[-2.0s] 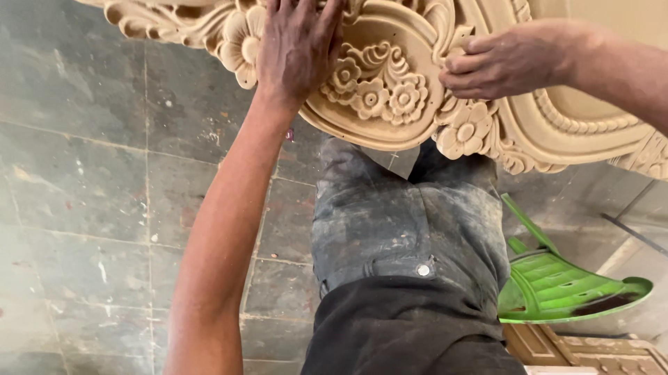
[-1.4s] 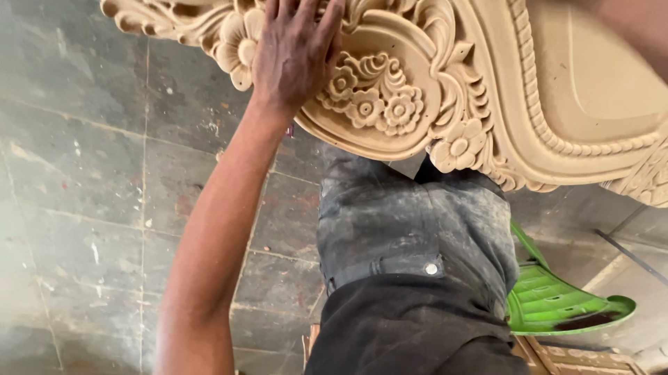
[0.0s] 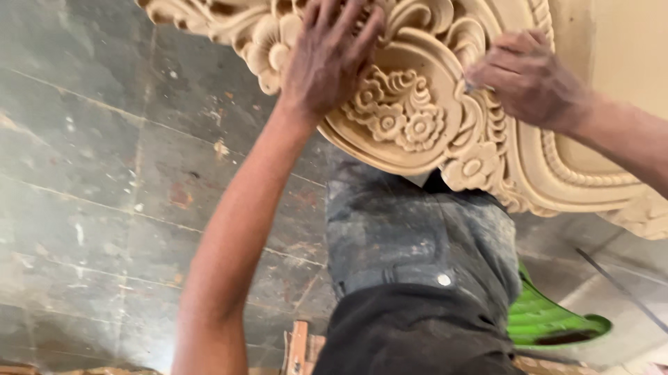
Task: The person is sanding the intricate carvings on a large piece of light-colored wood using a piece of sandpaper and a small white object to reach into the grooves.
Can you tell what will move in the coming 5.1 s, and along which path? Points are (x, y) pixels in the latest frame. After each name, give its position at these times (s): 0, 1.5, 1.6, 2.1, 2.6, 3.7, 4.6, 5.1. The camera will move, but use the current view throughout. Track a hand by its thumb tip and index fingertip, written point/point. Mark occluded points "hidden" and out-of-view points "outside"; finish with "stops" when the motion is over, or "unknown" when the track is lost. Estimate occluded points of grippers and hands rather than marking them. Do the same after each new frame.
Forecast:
small folded dark gray sandpaper: (469, 85) (471, 102) (484, 80) (466, 52) (490, 41) (455, 81) (431, 66) (419, 59)
left hand: (369, 45)/(375, 7) (377, 44)/(388, 6) (373, 47)/(383, 13) (370, 49)/(380, 14) (375, 50)/(383, 14) (405, 47)/(405, 18) (381, 72)/(411, 94) (412, 67)/(419, 87)
right hand: (490, 78)/(477, 83) (477, 103)/(481, 107) (497, 63)/(490, 71) (487, 48)/(471, 55) (509, 43)/(493, 45) (479, 80)/(483, 71) (492, 100)/(524, 75) (492, 97)/(522, 80)

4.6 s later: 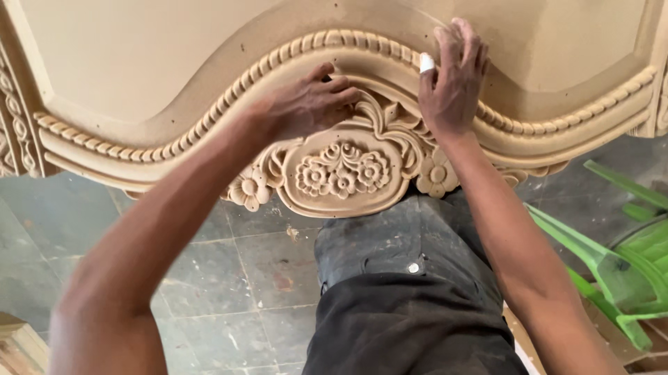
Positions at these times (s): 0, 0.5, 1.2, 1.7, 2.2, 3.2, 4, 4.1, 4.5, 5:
small folded dark gray sandpaper: (349, 87) (345, 85) hidden hidden (317, 79) (332, 54) (340, 57) (341, 57) (345, 58) (338, 58)
left hand: (324, 113)/(359, 110) (344, 94)/(362, 101) (353, 77)/(367, 77) (329, 54)/(326, 51) (318, 93)/(331, 85) (341, 80)/(348, 77) (347, 93)/(360, 87) (351, 91)/(381, 85) (351, 84)/(360, 81) (340, 83)/(355, 81)
right hand: (437, 63)/(441, 29) (440, 59)/(452, 29) (441, 55)/(462, 19) (454, 54)/(477, 11) (454, 53)/(475, 8) (465, 50)/(488, 10) (467, 63)/(490, 23) (464, 59)/(487, 21) (467, 66)/(490, 25) (465, 70)/(488, 26)

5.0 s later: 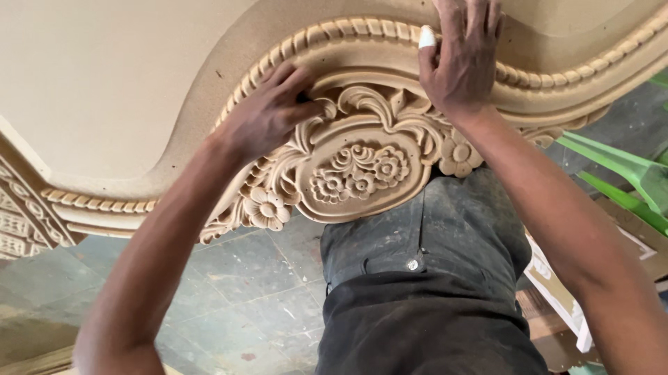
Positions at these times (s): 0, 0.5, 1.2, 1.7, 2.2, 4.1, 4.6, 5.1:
small folded dark gray sandpaper: (304, 97) (297, 103) (298, 133) (299, 153) (304, 165) hidden hidden (350, 147)
left hand: (315, 117)/(328, 111) (327, 123)/(323, 110) (334, 126)/(346, 110) (312, 145)/(320, 141) (330, 157)/(323, 150) (392, 131)/(396, 104) (382, 120)/(388, 105) (357, 156)/(353, 149)
right hand: (442, 46)/outside (445, 42)/outside (447, 36)/outside (452, 37)/outside (456, 29)/outside (442, 20)/outside unknown

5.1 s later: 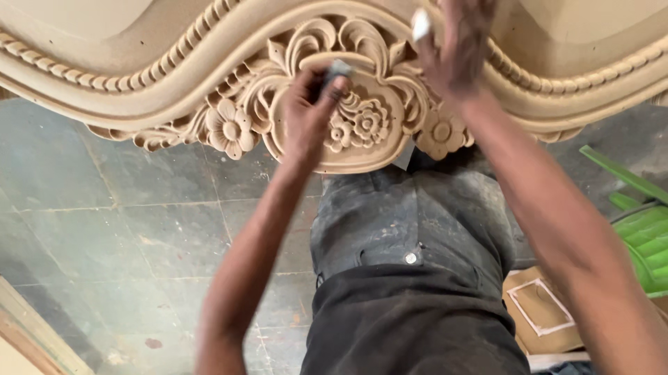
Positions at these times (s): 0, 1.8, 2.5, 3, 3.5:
small folded dark gray sandpaper: (336, 74) (398, 62) (423, 72) (424, 98) (444, 103)
right hand: (422, 24)/(428, 2) (387, 51)/(373, 47) (416, 62)/(401, 57) (407, 92)/(404, 80) (423, 103)/(418, 90)

